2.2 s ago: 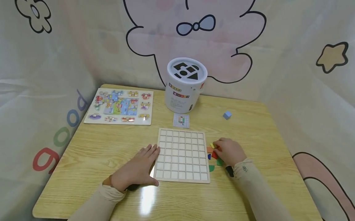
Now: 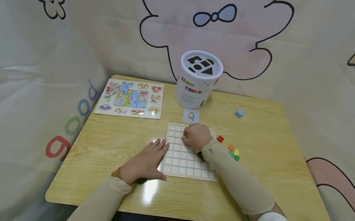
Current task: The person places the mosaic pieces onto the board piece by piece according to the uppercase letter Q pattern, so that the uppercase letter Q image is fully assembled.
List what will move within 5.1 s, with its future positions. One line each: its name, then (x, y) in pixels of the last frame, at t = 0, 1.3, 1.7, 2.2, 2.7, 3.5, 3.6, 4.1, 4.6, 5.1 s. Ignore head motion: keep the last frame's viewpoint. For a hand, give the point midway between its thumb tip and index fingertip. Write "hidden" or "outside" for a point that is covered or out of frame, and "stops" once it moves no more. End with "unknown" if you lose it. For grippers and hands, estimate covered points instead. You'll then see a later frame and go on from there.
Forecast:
red square tile: (220, 139) (220, 139) (221, 137) (206, 134) (191, 135) stops
right hand: (186, 138) (230, 144) (222, 141) (208, 137) (193, 139) (232, 139) (237, 143) (240, 155) (239, 153) (242, 151)

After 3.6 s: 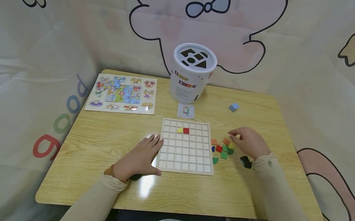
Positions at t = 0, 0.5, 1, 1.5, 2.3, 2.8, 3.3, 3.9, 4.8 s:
yellow quarter-circle tile: (231, 145) (232, 147) hidden hidden (195, 133) stops
right hand: (232, 137) (234, 148) (234, 146) (236, 144) (199, 133) (197, 131) (195, 130) (217, 143) (216, 140)

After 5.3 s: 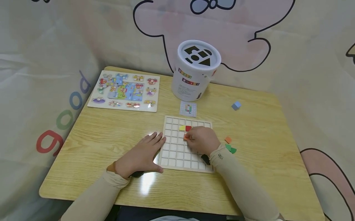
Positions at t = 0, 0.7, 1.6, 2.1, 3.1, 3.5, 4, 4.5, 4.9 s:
orange square tile: (228, 140) (228, 140) (228, 141) (228, 141) (195, 140) (182, 141) stops
right hand: (188, 140) (189, 138) (232, 145) (232, 144) (198, 142) (186, 144) (186, 144) (238, 144) (236, 153)

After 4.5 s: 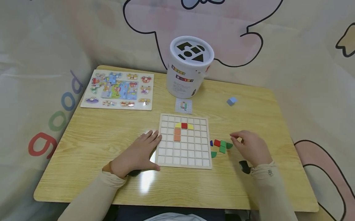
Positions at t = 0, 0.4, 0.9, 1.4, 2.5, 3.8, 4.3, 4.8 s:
green quarter-circle tile: (229, 145) (230, 145) (230, 146) (221, 145) (181, 145) (177, 145) stops
right hand: (233, 139) (232, 147) (231, 149) (220, 147) (183, 149) (207, 138) (227, 147) (231, 147)

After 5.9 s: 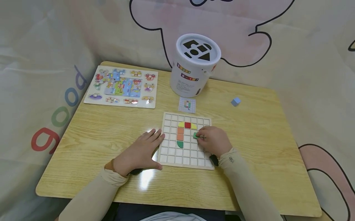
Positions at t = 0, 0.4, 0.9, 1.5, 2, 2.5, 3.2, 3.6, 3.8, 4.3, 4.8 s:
green square tile: hidden hidden hidden (225, 151) (226, 152) (213, 146) (193, 139) stops
right hand: (200, 138) (197, 135) (213, 135) (229, 152) (230, 156) (216, 148) (197, 143) (206, 139) (220, 140) (219, 158) (217, 155)

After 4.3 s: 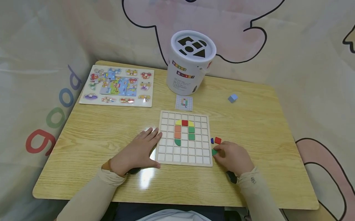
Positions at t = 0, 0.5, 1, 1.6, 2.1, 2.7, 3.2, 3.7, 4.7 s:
green quarter-circle tile: (214, 152) (213, 149) (193, 145) stops
red square tile: (217, 141) (217, 141) hidden hidden (218, 140) (189, 144) (185, 143) stops
small dark blue tile: (212, 141) (212, 141) (212, 141) (212, 141) (212, 141) hidden hidden (212, 142) (196, 151)
right hand: (217, 155) (215, 152) (195, 147) (198, 142) (221, 142) (192, 147) (198, 140) (215, 143) (199, 152)

